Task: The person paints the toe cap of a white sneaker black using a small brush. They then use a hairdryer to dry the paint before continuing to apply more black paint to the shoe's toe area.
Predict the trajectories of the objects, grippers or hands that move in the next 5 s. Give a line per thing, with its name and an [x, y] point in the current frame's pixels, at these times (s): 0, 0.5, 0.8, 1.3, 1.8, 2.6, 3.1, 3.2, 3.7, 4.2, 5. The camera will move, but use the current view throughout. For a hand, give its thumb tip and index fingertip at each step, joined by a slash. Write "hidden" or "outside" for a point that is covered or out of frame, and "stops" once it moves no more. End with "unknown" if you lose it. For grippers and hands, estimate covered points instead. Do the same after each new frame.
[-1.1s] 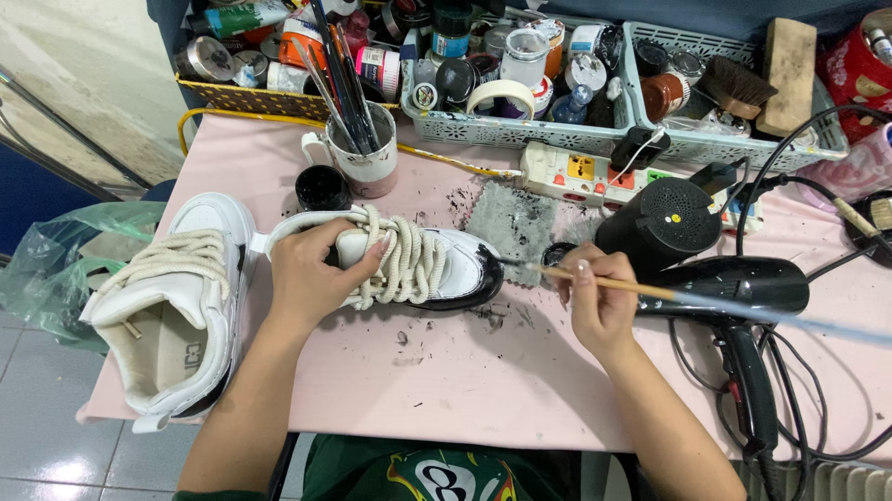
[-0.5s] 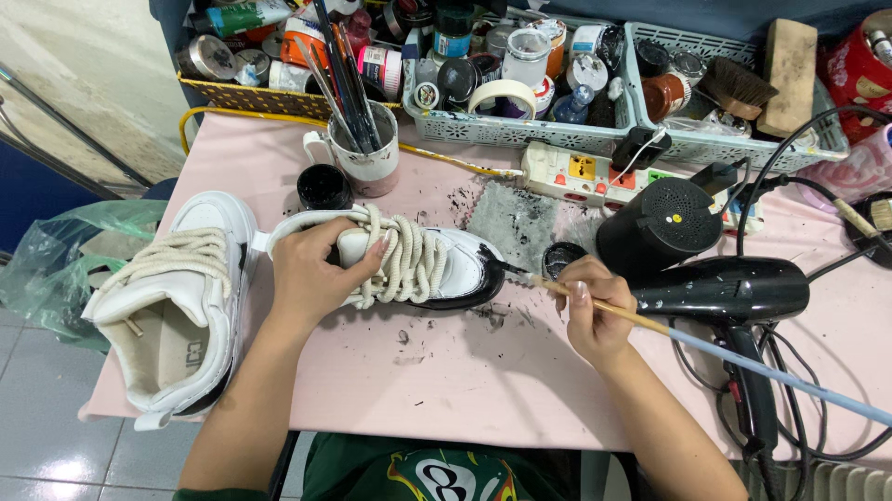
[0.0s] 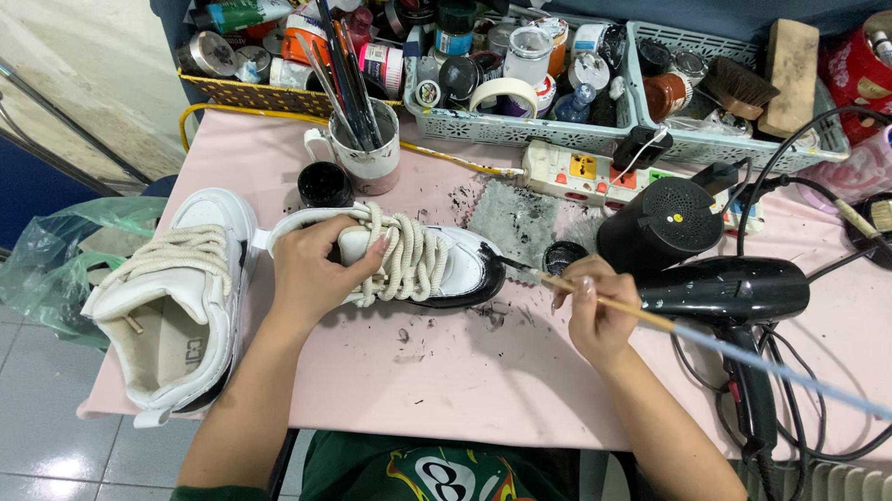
long paintbrush with wood and blue handle: [672, 327] [656, 325] [643, 371] [670, 333] [657, 317] [672, 312] [677, 314] [690, 306] [688, 286] [679, 297] [680, 272]
right hand: [583, 281]/[589, 286] [560, 293]/[567, 305] [560, 301]/[570, 322] [584, 279]/[589, 285] [565, 292]/[571, 306] [584, 287]/[587, 298] [593, 274]/[594, 287] [604, 273]/[603, 287] [598, 262]/[598, 278] [594, 264]/[592, 280] [587, 251]/[586, 267]

